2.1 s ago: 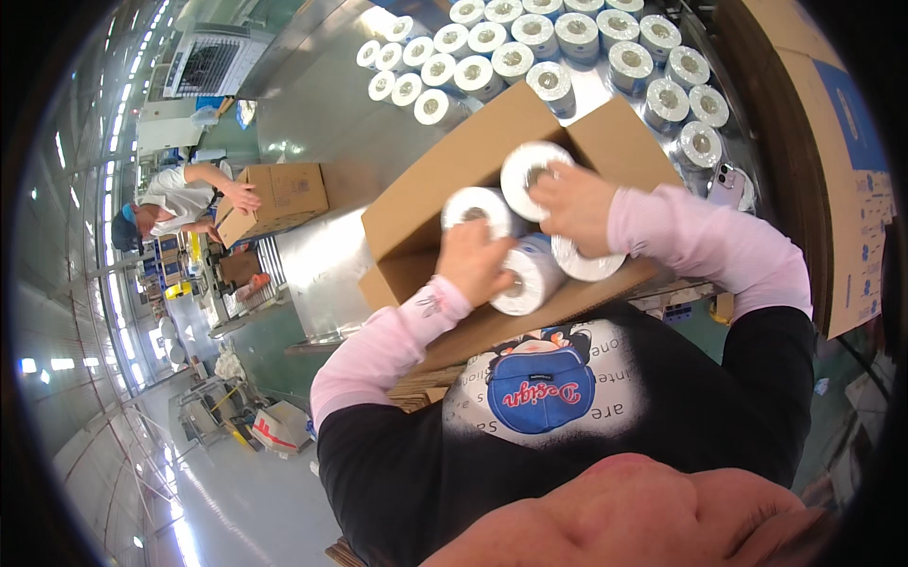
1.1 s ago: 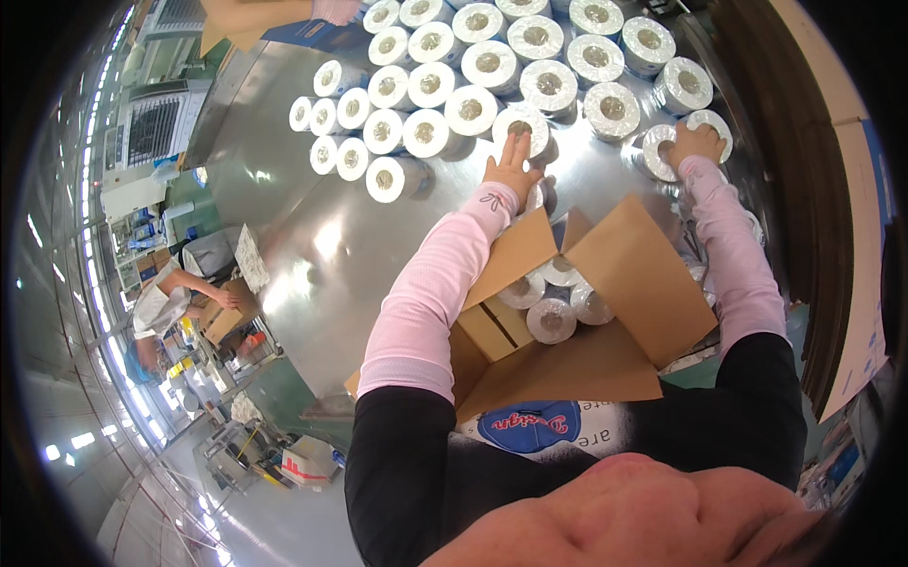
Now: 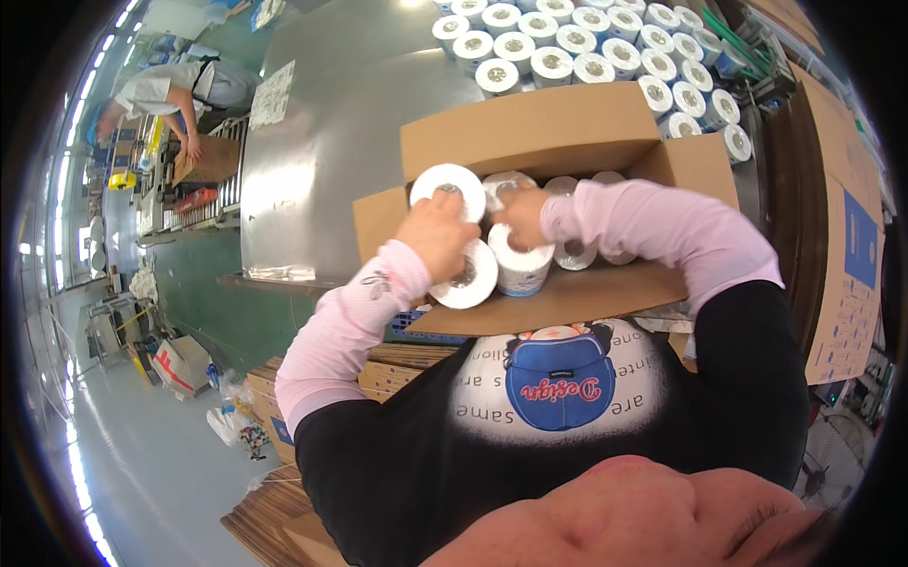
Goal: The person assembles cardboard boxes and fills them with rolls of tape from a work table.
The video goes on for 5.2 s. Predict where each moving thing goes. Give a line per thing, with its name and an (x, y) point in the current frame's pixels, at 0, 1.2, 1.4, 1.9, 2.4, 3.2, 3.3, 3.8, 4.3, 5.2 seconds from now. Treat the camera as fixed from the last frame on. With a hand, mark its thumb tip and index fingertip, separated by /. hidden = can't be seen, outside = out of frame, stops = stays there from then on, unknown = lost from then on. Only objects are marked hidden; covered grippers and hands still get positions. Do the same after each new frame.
pair of white wrapped rolls: (454, 234) (472, 234) (472, 234) (472, 234) (472, 234) hidden hidden hidden hidden hidden
pair of white wrapped rolls: hidden hidden hidden (500, 96) (512, 92) (443, 234) (446, 237) (471, 254) stops
pair of white wrapped rolls: hidden hidden hidden (680, 130) (662, 191) (501, 226) (496, 231) (504, 224) stops
pair of white wrapped rolls: hidden hidden hidden hidden hidden hidden hidden (570, 86) (568, 103) (543, 231)
pair of white wrapped rolls: hidden hidden hidden hidden hidden hidden hidden (665, 96) (660, 108) (644, 195)
left hand: (451, 252)/(464, 234) (514, 232)/(521, 219) (535, 72)/(538, 66) (503, 97)/(487, 87) (519, 99)/(517, 87) (440, 249)/(450, 237) (444, 254)/(454, 240) (561, 162)/(564, 144) (574, 119)/(572, 100) (537, 244)/(541, 222)
right hand: (518, 237)/(504, 224) (645, 189)/(634, 149) (645, 172)/(644, 141) (681, 132)/(673, 122) (646, 211)/(650, 193) (503, 247)/(488, 227) (497, 256)/(479, 229) (641, 184)/(641, 165) (642, 106)/(658, 104) (668, 207)/(657, 185)

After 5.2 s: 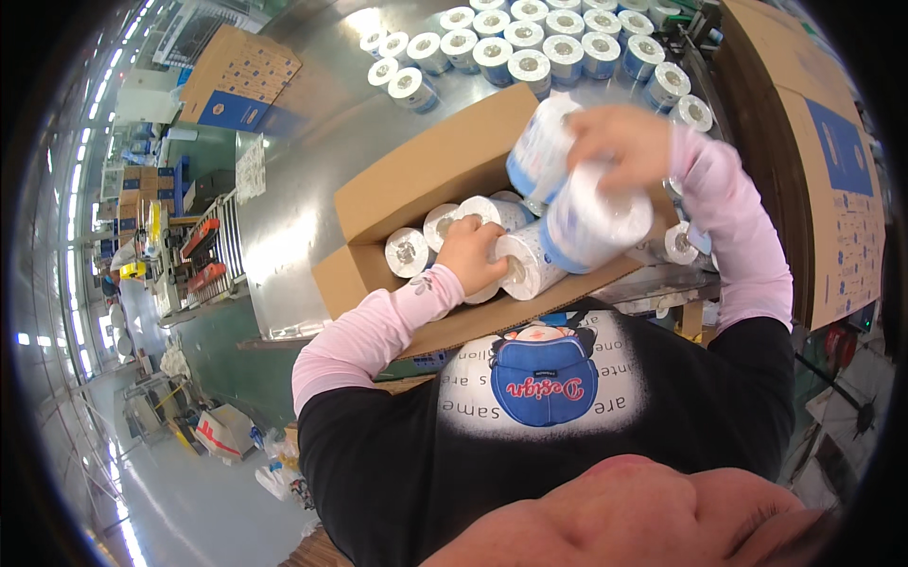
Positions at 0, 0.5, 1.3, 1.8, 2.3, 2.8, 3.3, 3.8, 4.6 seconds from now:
pair of white wrapped rolls: (504, 244) (522, 232) stops
pair of white wrapped rolls: (575, 184) (564, 212) stops
pair of white wrapped rolls: hidden (527, 57) (504, 89) (483, 61) (390, 266) (429, 275) stops
pair of white wrapped rolls: hidden hidden (672, 133) (667, 175) (484, 191) (452, 243) stops
pair of white wrapped rolls: hidden hidden hidden hidden hidden hidden (405, 78) (410, 89) (416, 101)
pair of white wrapped rolls: hidden hidden hidden hidden hidden hidden (615, 71) (606, 70) (605, 138)
left hand: (499, 258)/(498, 236) (483, 149)/(487, 135) (512, 95)/(495, 83) (462, 63)/(459, 48) (375, 295)/(381, 265) (380, 222)/(384, 200) (437, 88)/(422, 77) (408, 99)/(394, 111) (434, 110)/(416, 108)
right hand: (603, 188)/(587, 170) (643, 138)/(632, 117) (661, 125)/(675, 112) (643, 173)/(654, 165) (486, 175)/(462, 165) (531, 213)/(478, 179) (616, 125)/(615, 105) (606, 77)/(602, 47) (616, 179)/(613, 167)

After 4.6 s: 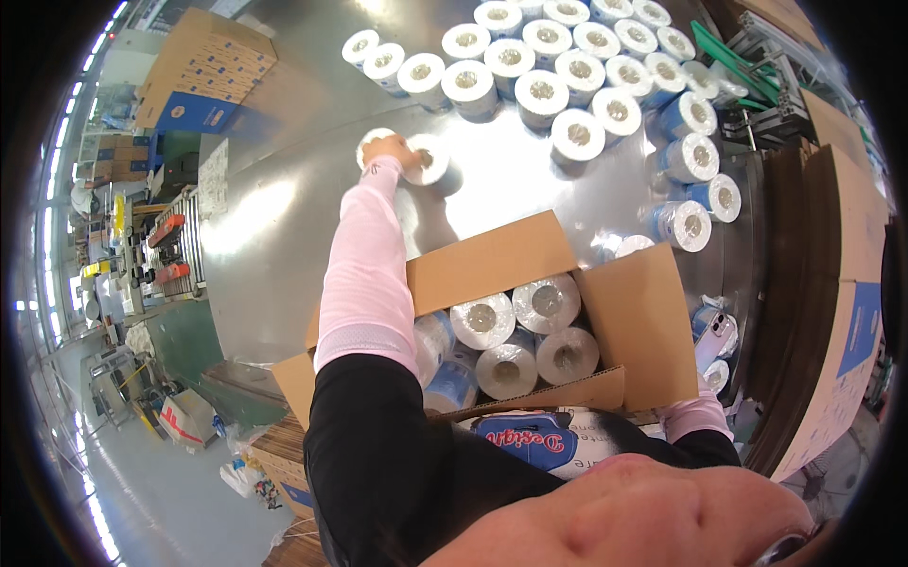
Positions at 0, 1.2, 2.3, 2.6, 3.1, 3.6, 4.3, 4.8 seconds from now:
cardboard box: (504, 333) (504, 333) (484, 344) (486, 330) (501, 367) (296, 318) (179, 206) (179, 206)
pair of white wrapped rolls: (402, 156) (480, 483) (421, 499) (421, 499) hidden hidden hidden hidden
pair of white wrapped rolls: (624, 248) (565, 473) (489, 509) (489, 509) hidden hidden hidden hidden
left hand: (422, 157)/(401, 148) (483, 401)/(493, 381) (404, 455)/(375, 396) (438, 388)/(403, 343) (424, 357)/(419, 326) (389, 398)/(379, 365) (414, 370)/(408, 362) (400, 373)/(384, 355)
right hand: (621, 286)/(621, 270) (590, 391)/(565, 374) (522, 320)/(533, 310) (559, 250)/(562, 221) (623, 385)/(637, 355) (422, 398)/(426, 352) (429, 402)/(428, 383) (757, 354)/(783, 340)

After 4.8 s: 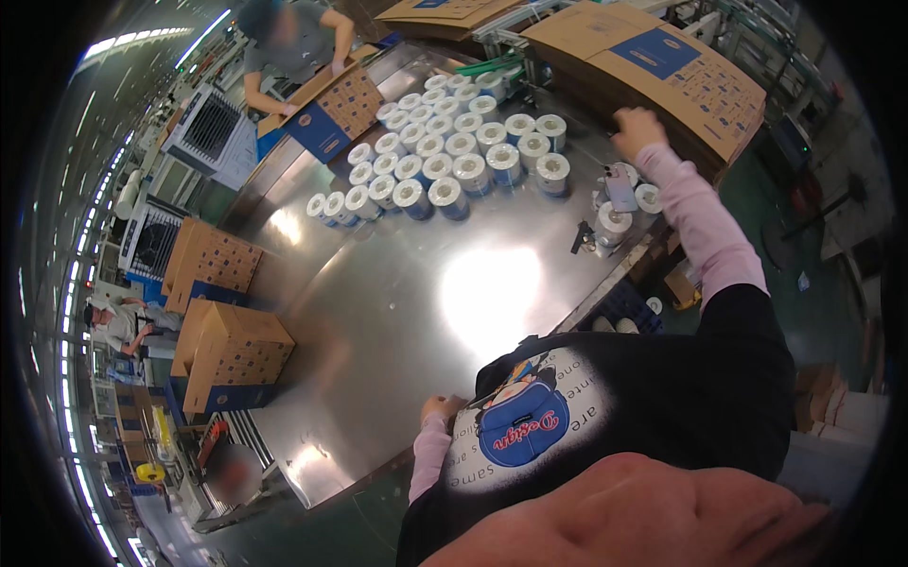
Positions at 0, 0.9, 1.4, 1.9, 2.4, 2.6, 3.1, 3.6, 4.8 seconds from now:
cardboard box: (655, 68) (461, 91) (434, 322) (414, 341) (433, 286) (433, 298) (461, 301) (438, 285) (486, 294)
left hand: (459, 398)/(442, 400) (457, 341)/(449, 334) (274, 326)/(249, 350) (264, 374)/(237, 390) (393, 428)/(380, 400) (415, 395)/(403, 374) (343, 368)/(337, 372) (321, 380)/(334, 339) (369, 338)/(361, 329)
right hand: (620, 138)/(622, 116) (629, 125)/(600, 108) (523, 251)/(495, 237) (518, 319)/(486, 309) (511, 299)/(513, 283) (478, 307)/(478, 299) (501, 264)/(466, 246) (552, 209)/(546, 218) (542, 186)/(528, 166)

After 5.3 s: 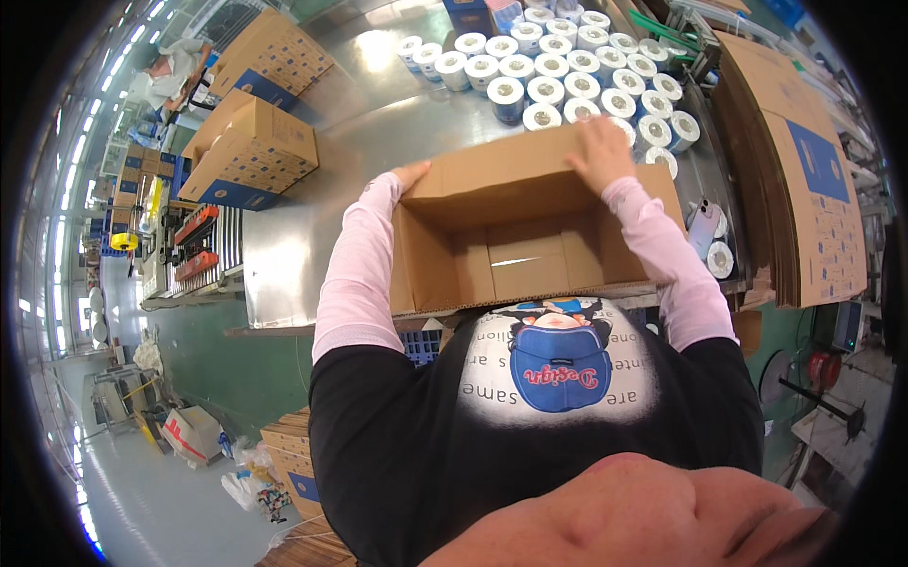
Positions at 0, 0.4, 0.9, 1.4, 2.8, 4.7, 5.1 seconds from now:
pair of white wrapped rolls: (522, 109) (522, 109) (511, 118) (532, 97) (531, 235) stops
pair of white wrapped rolls: hidden (638, 126) (612, 134) (653, 94) (572, 219) stops
pair of white wrapped rolls: hidden hidden hidden hidden (641, 183) (494, 244) (494, 244)
pair of white wrapped rolls: hidden hidden hidden hidden hidden (522, 112) (490, 106)
pair of white wrapped rolls: hidden hidden hidden hidden hidden (632, 96) (625, 121)
left hand: (431, 163)/(417, 181) (526, 167)/(525, 146) (520, 133)/(512, 120) (538, 134)/(542, 90) (575, 148)/(578, 136) (525, 113)/(511, 109) (503, 108)/(498, 101)
right hand: (569, 151)/(581, 125) (546, 189)/(552, 180) (613, 139)/(604, 133) (648, 104)/(635, 95) (632, 189)/(635, 176) (630, 104)/(629, 91) (617, 128)/(623, 119)

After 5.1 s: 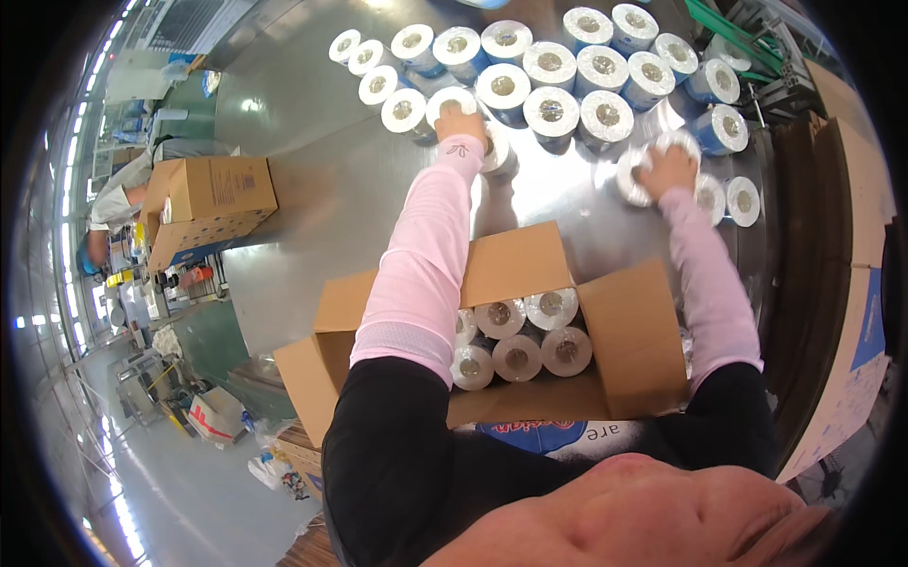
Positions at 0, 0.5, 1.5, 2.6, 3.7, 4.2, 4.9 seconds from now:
pair of white wrapped rolls: (468, 130) (387, 208) (398, 403) (398, 403) hidden hidden hidden
pair of white wrapped rolls: (657, 166) (695, 199) (446, 392) stops
pair of white wrapped rolls: hidden hidden (517, 116) (434, 212) (492, 355) stops
pair of white wrapped rolls: hidden hidden (701, 230) (675, 252) (545, 336) stops
pair of white wrapped rolls: hidden hidden hidden hidden (561, 105) (539, 102) (507, 118)
pair of white wrapped rolls: hidden hidden hidden hidden (678, 147) (660, 134) (657, 221)
left hand: (485, 136)/(478, 122) (359, 246)/(368, 210) (489, 222)/(501, 203) (444, 241)/(452, 187) (569, 128)/(557, 108) (557, 122)/(548, 98) (481, 133)/(477, 112)
right hand: (643, 170)/(654, 154) (623, 220)/(617, 194) (688, 246)/(700, 225) (683, 249)/(681, 233) (601, 246)/(583, 226) (642, 127)/(662, 121) (644, 206)/(643, 202)

